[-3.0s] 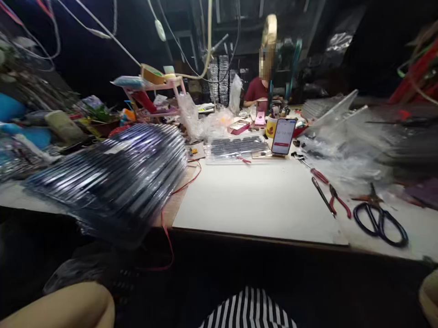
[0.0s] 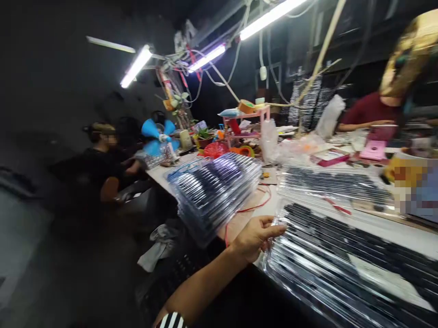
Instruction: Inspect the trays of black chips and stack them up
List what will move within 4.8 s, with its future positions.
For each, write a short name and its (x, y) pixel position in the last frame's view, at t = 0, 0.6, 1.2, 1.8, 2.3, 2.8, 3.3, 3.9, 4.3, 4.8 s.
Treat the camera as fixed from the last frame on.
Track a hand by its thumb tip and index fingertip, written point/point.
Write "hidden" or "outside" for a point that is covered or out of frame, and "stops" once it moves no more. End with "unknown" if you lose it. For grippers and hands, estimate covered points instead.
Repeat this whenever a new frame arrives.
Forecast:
clear tray of black chips: hidden (332, 276) (332, 276) (342, 285) (348, 284) (357, 281) (357, 281) (357, 281) (357, 281) (367, 286)
clear ribbed plastic tray lid: hidden (333, 271) (333, 271) (346, 281) (348, 276) (288, 213) (244, 166) stops
chip tray with white label: (363, 264) (208, 180) (254, 176) (254, 176) (254, 176) (254, 176) hidden hidden hidden hidden
left hand: (289, 228)/(288, 228) (167, 187)/(168, 189) (248, 244)/(251, 238) (284, 248)/(281, 229) (286, 234)/(281, 216) unknown

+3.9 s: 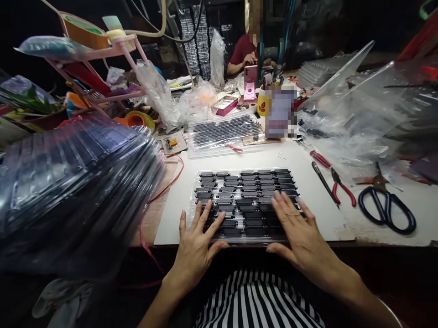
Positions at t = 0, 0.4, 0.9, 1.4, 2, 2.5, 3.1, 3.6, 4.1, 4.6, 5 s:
clear tray of black chips: (245, 206) (245, 206) (253, 203) (256, 207) (250, 206) (243, 230) (247, 221) (244, 212) (242, 211) (243, 210) (237, 215)
left hand: (225, 239)/(225, 212) (211, 185)/(194, 167) (212, 173)/(204, 160) (188, 202)/(193, 185) (182, 214)/(178, 203) (168, 243)/(165, 233) (170, 207)/(183, 193) (172, 202)/(187, 186) (177, 201)/(188, 186) (180, 206)/(184, 187) (174, 207)/(177, 187)
right hand: (268, 241)/(274, 200) (318, 207)/(313, 186) (316, 207)/(314, 186) (319, 204)/(312, 187) (318, 212)/(314, 196) (333, 249)/(323, 231) (313, 197)/(297, 197) (305, 189)/(281, 189) (309, 192)/(287, 185) (305, 192)/(280, 190) (298, 196)/(283, 191)

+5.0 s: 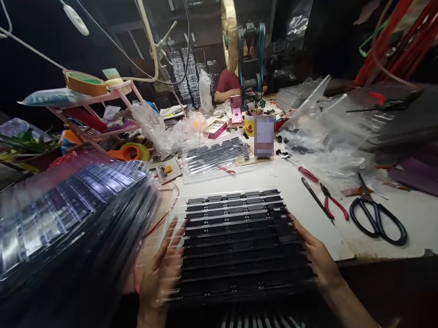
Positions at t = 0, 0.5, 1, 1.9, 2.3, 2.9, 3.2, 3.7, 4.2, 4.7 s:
clear tray of black chips: (236, 244) (238, 241) (237, 239) (241, 237) (237, 237) (235, 235) (235, 234) (238, 231) (242, 231) (239, 228)
left hand: (170, 244)/(172, 220) (166, 241)/(174, 221) (169, 240)/(176, 222) (168, 242)/(182, 223) (175, 242)/(178, 223) (177, 243)/(180, 221) (177, 245)/(178, 225) (178, 240)/(180, 223) (180, 243)/(180, 222) (169, 252)/(179, 231)
right hand: (292, 218)/(277, 215) (289, 220)/(274, 211) (284, 222)/(279, 222) (299, 218)/(282, 214) (291, 219)/(283, 218) (290, 217)/(278, 211) (293, 217)/(279, 212) (289, 221)/(281, 217) (293, 229)/(286, 217) (304, 228)/(287, 220)

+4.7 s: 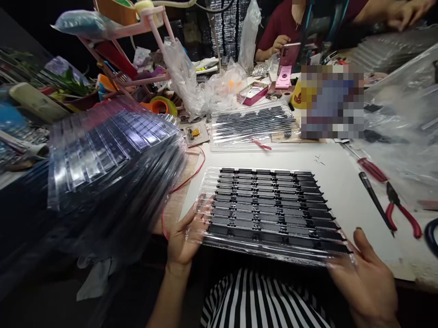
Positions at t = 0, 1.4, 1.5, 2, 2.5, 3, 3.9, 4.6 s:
left hand: (195, 211)/(203, 194) (194, 211)/(200, 195) (195, 211)/(199, 195) (194, 213)/(196, 194) (197, 215)/(203, 197) (201, 222)/(202, 197) stops
right hand: (354, 230)/(331, 214) (346, 226)/(333, 205) (345, 226)/(331, 204) (348, 227)/(332, 204) (343, 226)/(328, 206) (339, 226)/(334, 208) (339, 226)/(327, 212) (341, 226)/(326, 218)

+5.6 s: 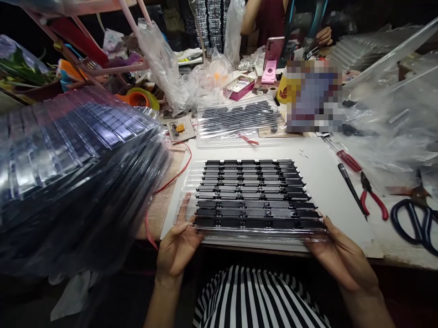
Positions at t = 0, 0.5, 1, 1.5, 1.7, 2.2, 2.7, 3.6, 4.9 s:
left hand: (186, 221)/(187, 196) (187, 223)/(187, 196) (183, 216)/(186, 196) (184, 211)/(188, 193) (190, 213)/(189, 193) (190, 215)/(189, 193) (190, 214)/(191, 192) (192, 215)/(193, 193) (189, 214)/(191, 193)
right hand: (322, 213)/(312, 200) (323, 213)/(311, 200) (326, 212)/(311, 199) (326, 226)/(309, 203) (326, 222)/(307, 204) (322, 220)/(310, 203) (323, 221)/(307, 209) (334, 219)/(311, 216) (340, 222)/(316, 220)

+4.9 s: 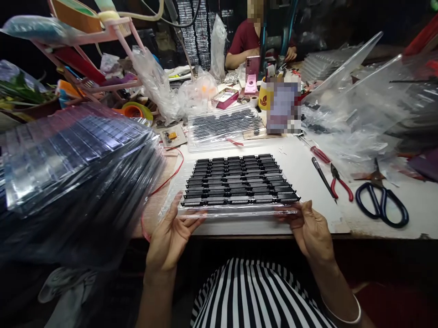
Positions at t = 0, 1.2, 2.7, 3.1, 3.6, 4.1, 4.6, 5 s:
clear tray of black chips: (236, 182) (227, 198) (231, 200) (231, 200) (231, 200) (231, 200) (232, 193) (232, 194)
left hand: (181, 206)/(183, 190) (171, 220)/(170, 204) (216, 154)/(214, 153) unknown
right hand: (306, 201)/(289, 203) (274, 240)/(266, 253) (213, 279)/(200, 236) (225, 243)/(216, 217) (241, 249)/(230, 225) (304, 193)/(298, 185) (280, 209)/(281, 187) (273, 193)/(273, 173)

